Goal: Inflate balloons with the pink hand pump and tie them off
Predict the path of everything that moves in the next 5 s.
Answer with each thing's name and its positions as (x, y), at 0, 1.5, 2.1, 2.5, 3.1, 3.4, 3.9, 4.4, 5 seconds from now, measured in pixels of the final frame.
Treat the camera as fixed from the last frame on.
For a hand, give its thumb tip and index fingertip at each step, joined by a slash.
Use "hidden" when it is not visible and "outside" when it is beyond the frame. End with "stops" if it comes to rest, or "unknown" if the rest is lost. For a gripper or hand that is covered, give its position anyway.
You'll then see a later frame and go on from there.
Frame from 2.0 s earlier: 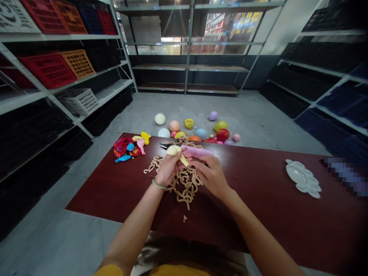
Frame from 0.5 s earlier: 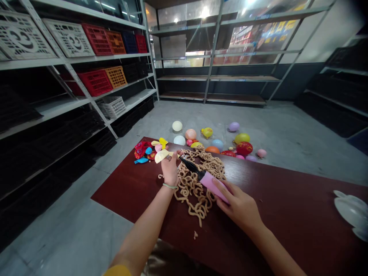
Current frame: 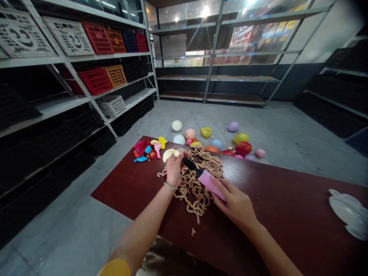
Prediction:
pale yellow balloon: (170, 155) (190, 128) (153, 123) (177, 141) (172, 126) (171, 132) (177, 123) (148, 112) (169, 140)
pink hand pump: (208, 180) (218, 182) (208, 189) (207, 187) (209, 187) (205, 187) (213, 184) (207, 186) (203, 188)
left hand: (183, 152)/(177, 147) (202, 141)/(202, 148) (167, 128)/(169, 133) (192, 150)/(193, 157) (187, 141)/(187, 147) (184, 140)/(184, 146) (191, 140)/(193, 147) (169, 124)/(169, 129) (182, 143)/(181, 148)
right hand: (217, 193)/(211, 178) (219, 194)/(223, 173) (210, 202)/(210, 185) (211, 201)/(209, 191) (211, 197)/(210, 184) (209, 200)/(207, 182) (216, 195)/(217, 175) (211, 200)/(206, 181) (208, 202)/(202, 182)

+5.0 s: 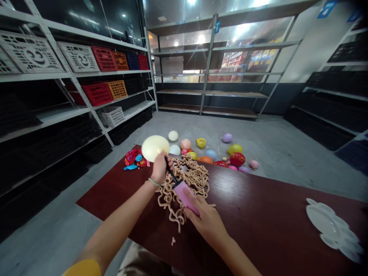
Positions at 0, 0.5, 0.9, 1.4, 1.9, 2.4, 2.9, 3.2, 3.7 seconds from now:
pale yellow balloon: (155, 148) (160, 147) (143, 123) (161, 142) (140, 124) (154, 138) (160, 141) (162, 137) (153, 139)
pink hand pump: (185, 194) (189, 194) (186, 194) (187, 195) (189, 193) stops
left hand: (168, 151)/(166, 156) (175, 155)/(175, 161) (161, 139)/(160, 143) (175, 157)/(175, 163) (161, 135)/(161, 140) (169, 147)/(168, 151) (176, 149)/(176, 154) (174, 149)/(174, 154) (171, 146)/(172, 152)
right hand: (188, 208)/(184, 189) (192, 206)/(189, 187) (190, 208)/(186, 188) (191, 208)/(187, 190) (193, 206)/(188, 188) (192, 207)/(188, 189) (196, 204)/(193, 187) stops

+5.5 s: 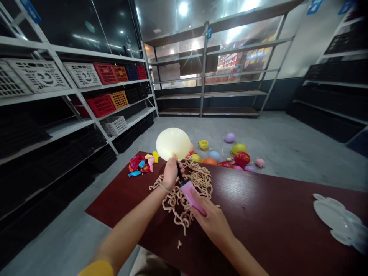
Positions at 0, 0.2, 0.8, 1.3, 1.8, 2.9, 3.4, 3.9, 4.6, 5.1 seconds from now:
pale yellow balloon: (173, 144) (159, 131) (171, 142) (157, 146) (143, 132) (163, 149) (144, 145) (161, 142) (164, 138) (151, 144)
left hand: (178, 156)/(178, 162) (168, 146)/(168, 150) (177, 154)/(176, 160) (176, 154)/(177, 160) (165, 140)/(165, 144) (180, 160)/(181, 167) (168, 149)/(168, 153) (173, 150)/(173, 154) (178, 152)/(178, 156) (180, 155)/(181, 161)

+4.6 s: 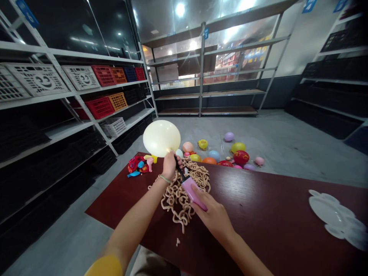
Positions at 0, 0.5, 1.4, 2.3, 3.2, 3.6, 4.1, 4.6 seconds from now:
pale yellow balloon: (162, 138) (149, 144) (139, 153) (135, 151) (169, 140) (188, 146) (205, 149) (218, 160)
pink hand pump: (191, 189) (193, 190) (182, 193) (183, 176) (179, 178) (183, 185) stops
left hand: (176, 151)/(176, 155) (177, 155)/(179, 161) (161, 159)/(165, 165) (153, 158)/(158, 163) (179, 169)/(179, 177) (184, 175)/(182, 185) (191, 179)/(183, 192) (187, 178)/(182, 190)
right hand: (195, 202)/(192, 185) (198, 202)/(194, 186) (192, 207)/(186, 193) (196, 185)/(192, 173) (203, 176)/(198, 165) (199, 179)/(187, 171) (196, 176)/(182, 172) (193, 178)/(189, 177)

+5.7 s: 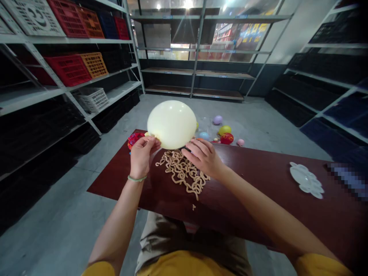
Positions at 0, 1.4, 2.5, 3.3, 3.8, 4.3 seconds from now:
pale yellow balloon: (172, 124) (220, 124) (245, 172) (248, 163) (231, 117) (234, 118)
short piece of tan string: hidden (231, 133) (214, 139) (210, 149) (215, 146) (214, 145)
left hand: (155, 137)/(155, 139) (197, 142)/(195, 143) (207, 149)/(207, 150) (210, 140)/(208, 143) (211, 136)/(208, 140) (207, 135)/(204, 139)
right hand: (189, 156)/(178, 152) (221, 110)/(215, 115) (216, 136)/(223, 142) (230, 137)/(220, 140) (215, 159)/(223, 153) (222, 154)/(221, 159)

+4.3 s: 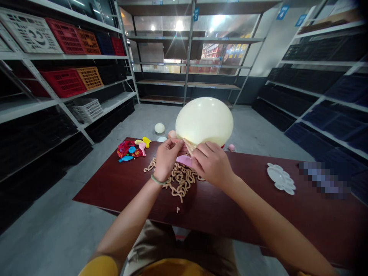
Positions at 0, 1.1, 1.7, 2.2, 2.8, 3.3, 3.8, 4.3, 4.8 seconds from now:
pale yellow balloon: (204, 125) (206, 159) (213, 170) (211, 165) (205, 144) (199, 135) (199, 144) (194, 143) (194, 145)
short piece of tan string: (189, 148) (198, 146) (197, 153) (189, 149) (184, 158) (185, 159) (180, 154) (181, 159) (183, 159)
left hand: (183, 140)/(183, 143) (194, 158)/(193, 156) (204, 160)/(194, 172) (187, 149)/(190, 157) (187, 154)/(186, 155) (188, 159)/(186, 156) (181, 152)/(176, 152) (184, 157)/(178, 157) (185, 154)/(181, 154)
right hand: (194, 155)/(195, 160) (207, 141)/(205, 148) (186, 142)/(208, 149) (206, 142)/(196, 143) (206, 158)/(204, 161) (190, 150)/(188, 153) (187, 153)/(187, 156) (186, 155)/(184, 156) (197, 148)/(195, 150)

